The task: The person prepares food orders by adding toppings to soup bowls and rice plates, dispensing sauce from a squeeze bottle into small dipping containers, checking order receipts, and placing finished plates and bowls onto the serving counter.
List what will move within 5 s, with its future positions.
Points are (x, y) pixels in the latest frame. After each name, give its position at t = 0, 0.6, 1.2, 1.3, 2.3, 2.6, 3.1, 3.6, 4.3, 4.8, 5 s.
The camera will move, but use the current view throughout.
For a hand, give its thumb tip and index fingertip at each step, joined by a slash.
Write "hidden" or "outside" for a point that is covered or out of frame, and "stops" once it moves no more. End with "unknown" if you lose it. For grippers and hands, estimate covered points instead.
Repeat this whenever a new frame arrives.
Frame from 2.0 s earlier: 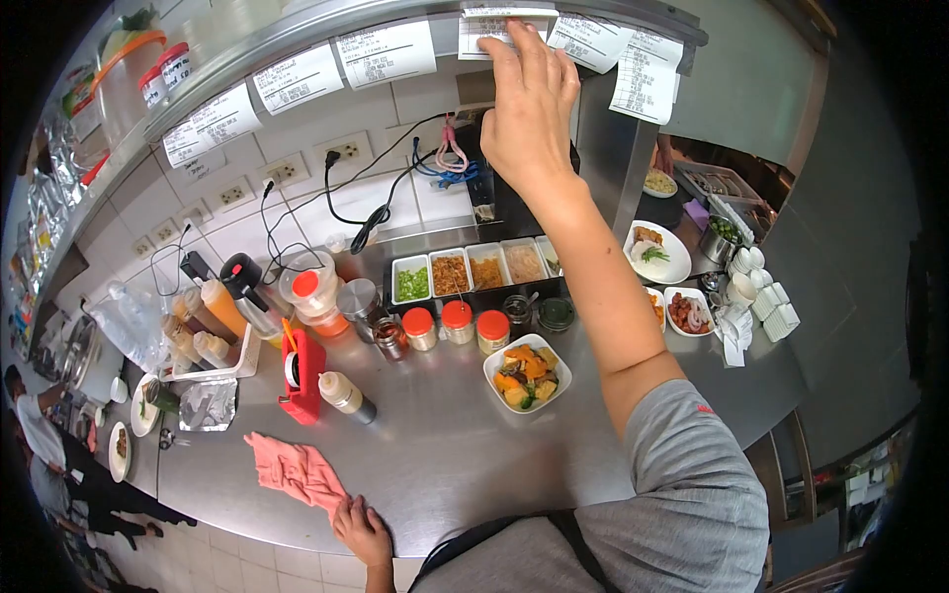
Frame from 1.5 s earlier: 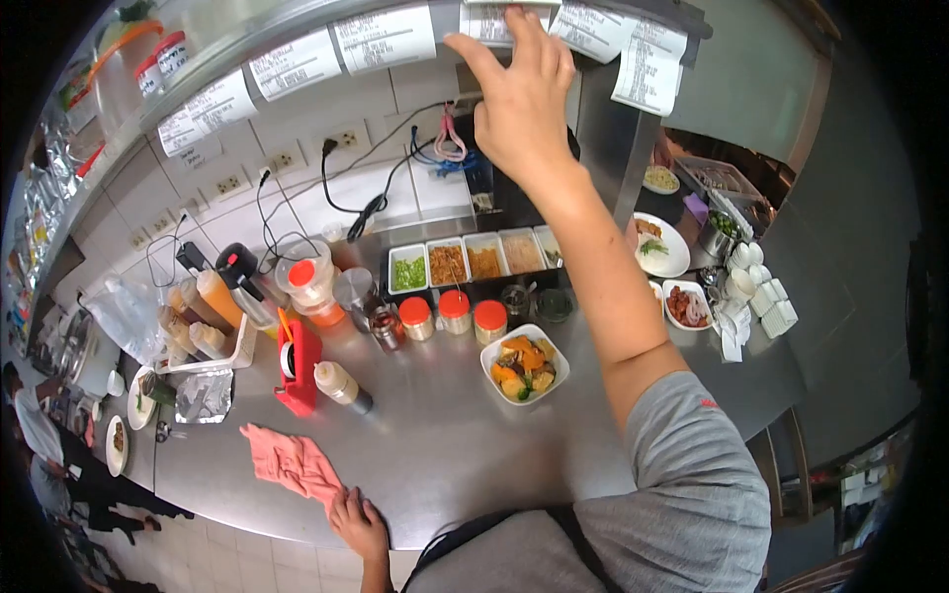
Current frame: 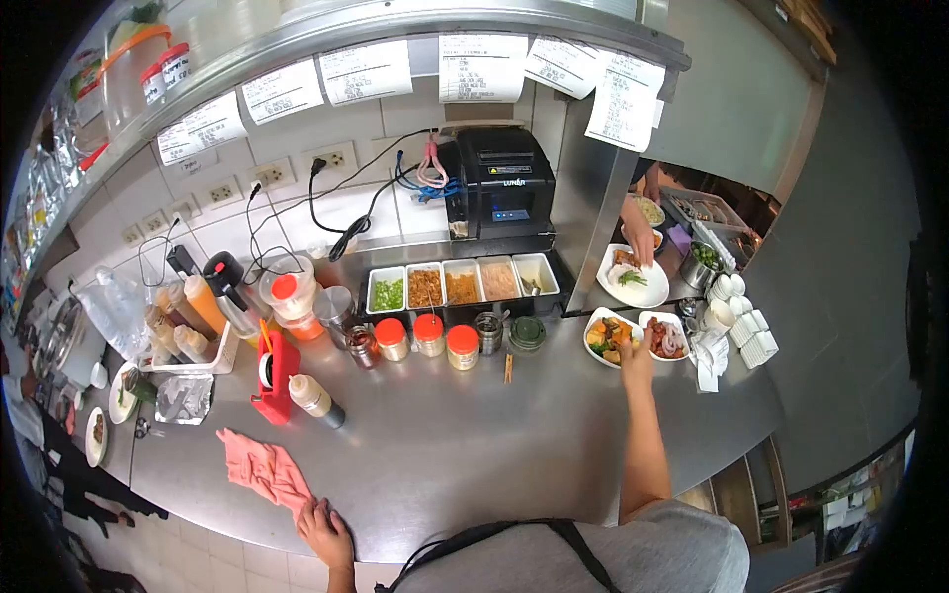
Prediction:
pink cloth: (267, 470) (267, 470) (267, 470) (267, 470) (273, 480) (270, 500) (246, 592) outside (119, 504) (100, 521) (106, 521)
medium-length order receipt: (482, 68) (441, 221) (719, 346) (733, 332) hidden hidden hidden hidden hidden hidden hidden
white plate of pork and rice: (123, 393) (123, 393) (123, 393) (123, 393) (123, 393) (123, 393) (123, 393) (123, 393) (101, 431) (109, 509) (121, 528)
green bean garnish: hidden hidden hidden hidden hidden hidden (82, 527) (88, 470) (97, 432) (103, 513) (115, 532)
left hand: (332, 516)/(323, 504) (334, 518)/(325, 505) (359, 507)/(347, 502) (355, 507)/(344, 502) (329, 519)/(323, 518) (280, 548)/(276, 542) outside (126, 581)/(127, 572) (93, 469)/(94, 463) (86, 517)/(83, 515) (92, 522)/(91, 523)
right hand: (626, 335)/(633, 333) (473, 243)/(472, 211) (714, 347)/(730, 339) (725, 334)/(741, 328) (408, 497)/(407, 489) (318, 531)/(305, 520) outside (114, 455)/(117, 449) (111, 444)/(112, 434) (138, 525)/(137, 510) (153, 534)/(153, 524)

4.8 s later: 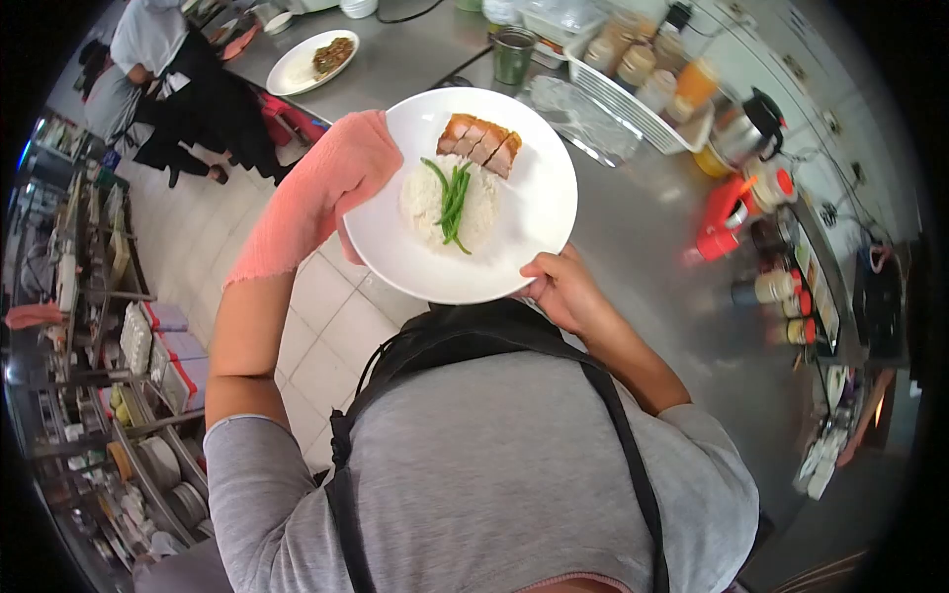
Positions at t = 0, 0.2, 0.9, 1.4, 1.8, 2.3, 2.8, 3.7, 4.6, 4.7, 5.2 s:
pink cloth: (316, 190) (407, 231) (676, 327) (729, 357) (742, 404) (717, 415) (672, 398) (591, 203) (563, 231) stops
white plate of pork and rice: (460, 196) (528, 270) (742, 328) (762, 335) (773, 341) (764, 350) (742, 322) (650, 310) (676, 240) (672, 226) (663, 215)
green bean garnish: (451, 202) (540, 289) (765, 338) (788, 331) (803, 338) (790, 346) (753, 306) (635, 284) (668, 224) (681, 211) (681, 205)
left hand: (387, 188)/(365, 177) (514, 242)/(477, 233) (713, 306)/(702, 296) (740, 350)/(751, 315) (759, 381)/(744, 391) (740, 388)/(734, 391) (716, 385)/(708, 387) (663, 235)/(655, 227) (649, 184)/(645, 184) (667, 191)/(668, 192) (676, 195)/(675, 190)
right hand: (525, 265)/(511, 226) (599, 313)/(571, 282) (778, 336)/(751, 317) (805, 338)/(778, 314) (866, 435)/(854, 438) (844, 408)/(846, 393) (733, 353)/(740, 319) (691, 346)/(693, 292) (690, 290)/(692, 275) (686, 276)/(686, 263) (695, 273)/(692, 261)

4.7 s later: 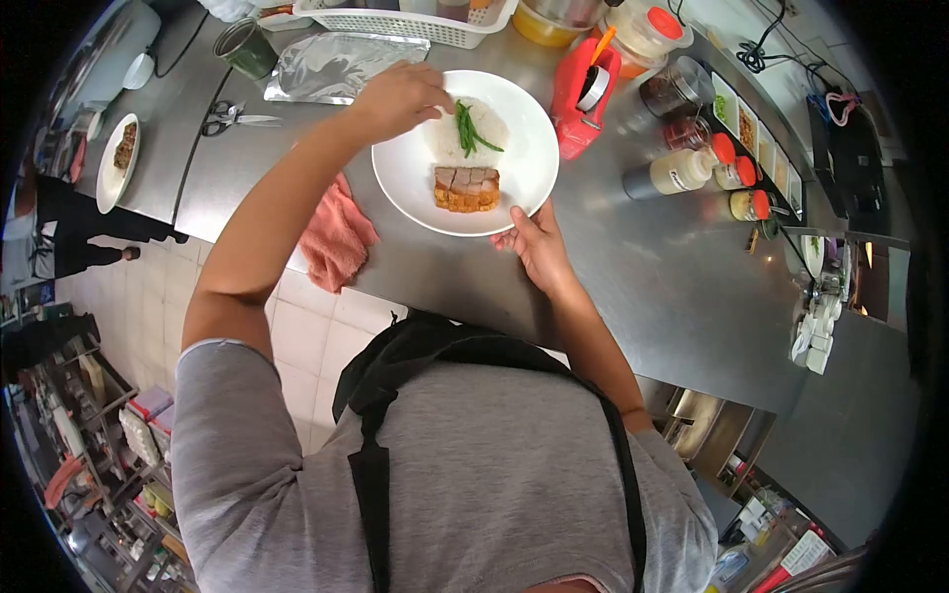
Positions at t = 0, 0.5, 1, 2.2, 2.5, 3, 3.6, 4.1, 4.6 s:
white plate of pork and rice: (466, 153) (459, 139) (530, 213) stops
green bean garnish: (469, 129) (475, 119) (533, 202) stops
large squeeze bottle of brown sauce: outside outside outside outside outside (748, 168) (795, 325) (805, 322) (797, 325)
stack of white sauce dishes: (822, 367) (822, 367) (822, 367) (822, 367) (822, 367) (823, 365) (823, 362) (798, 380) (774, 318)
small white sauce dish: hidden hidden hidden hidden hidden hidden hidden (798, 382) (771, 312)
left hand: (439, 112)/(445, 111) (460, 109)/(456, 102) (332, 146)/(326, 140) outside (739, 238)/(720, 201) (809, 294)/(800, 262) (809, 324)/(799, 292) (807, 334)/(808, 300) (794, 340)/(812, 316)
right hand: (514, 208)/(520, 185) (537, 193)/(537, 173) (544, 198)/(548, 183) (730, 391)/(732, 384) (813, 356)/(814, 352) (814, 361)/(819, 370) (812, 356)/(822, 371) (784, 378)/(799, 387) (761, 328)/(785, 317)

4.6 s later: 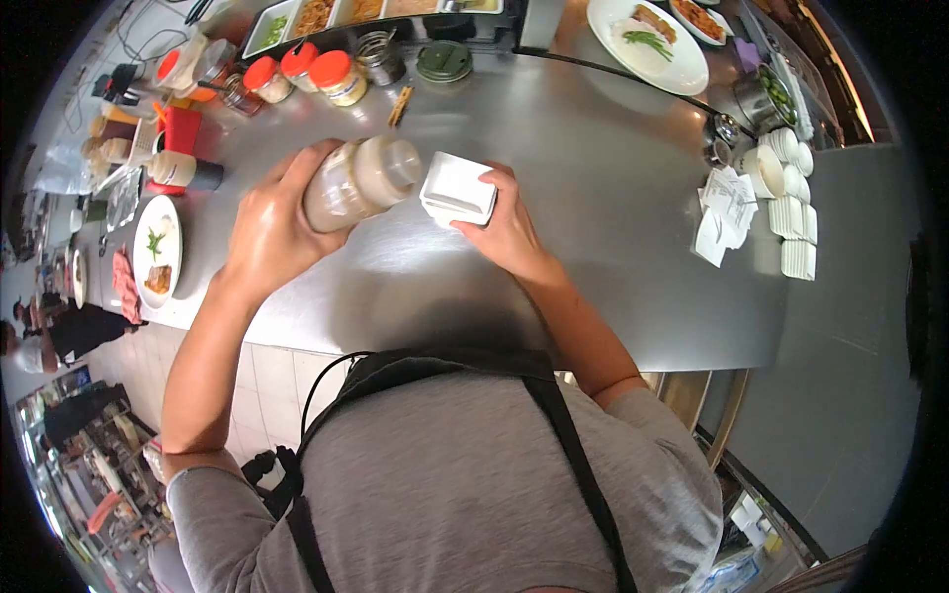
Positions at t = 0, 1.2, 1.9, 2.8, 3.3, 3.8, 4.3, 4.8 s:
large squeeze bottle of brown sauce: (353, 184) (370, 164) (286, 164) (230, 251) (46, 196) (74, 158) (87, 155) (89, 149)
small white sauce dish: (460, 184) (528, 114) (587, 90) stops
small white sauce dish: hidden (441, 175) (436, 180) (574, 134) stops
left hand: (342, 220)/(341, 145) (341, 200)/(359, 136) (328, 167)/(359, 134) (227, 244)/(221, 185) unknown
right hand: (452, 223)/(484, 176) (527, 141)/(573, 93) (449, 219)/(461, 132) (563, 155)/(614, 123) (581, 196)/(626, 187) (420, 341)/(471, 347) (193, 212)/(194, 183) (172, 261)/(183, 251)

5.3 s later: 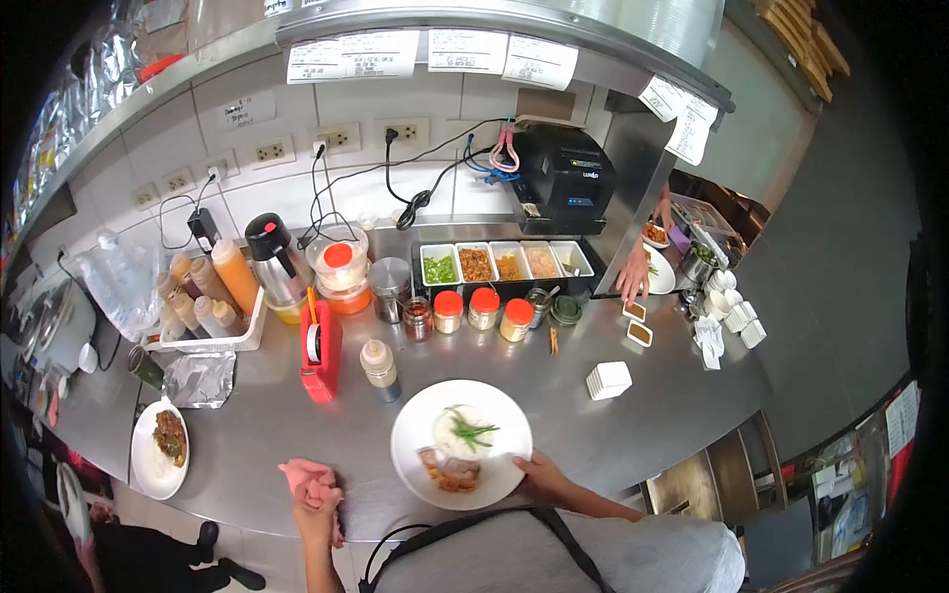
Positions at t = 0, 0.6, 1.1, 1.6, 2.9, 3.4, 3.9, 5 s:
white plate of pork and rice: (461, 443) (503, 422) stops
green bean garnish: (470, 430) (511, 409) stops
short order receipt: (540, 62) (540, 62) (544, 64) (574, 78) (593, 75) stops
left hand: (336, 492)/(324, 484) (364, 492)/(353, 473) stops
right hand: (514, 456)/(506, 450) (549, 150)/(564, 99) (579, 112)/(578, 73) (608, 105)/(589, 77) (640, 146)/(651, 106) (610, 169)/(622, 129) (654, 161)/(666, 125) (638, 137)/(639, 101)

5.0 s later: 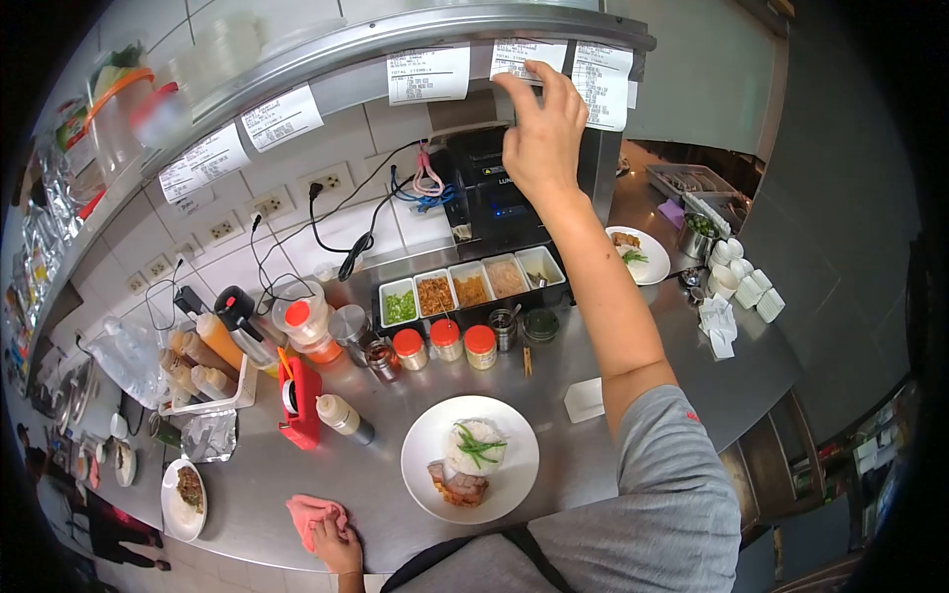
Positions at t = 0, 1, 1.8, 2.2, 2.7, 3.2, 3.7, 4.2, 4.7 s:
pink cloth: (314, 519) (330, 568) hidden outside (223, 574) outside (284, 582) (263, 579) (274, 532)
white plate of stir-fry and rice: (184, 500) (184, 500) (179, 503) (191, 515) (259, 559) (335, 562) (359, 582) (344, 578) (353, 576)
left hand: (344, 529)/(334, 514) (313, 584)/(311, 576) unknown
right hand: (518, 125)/(493, 82) (329, 537)/(318, 538) (202, 521)/(205, 517) (215, 530)/(213, 516) (311, 582)/(305, 561) (394, 552)/(380, 547) (425, 549)/(410, 547) (409, 539)/(397, 536) (361, 519)/(363, 525)

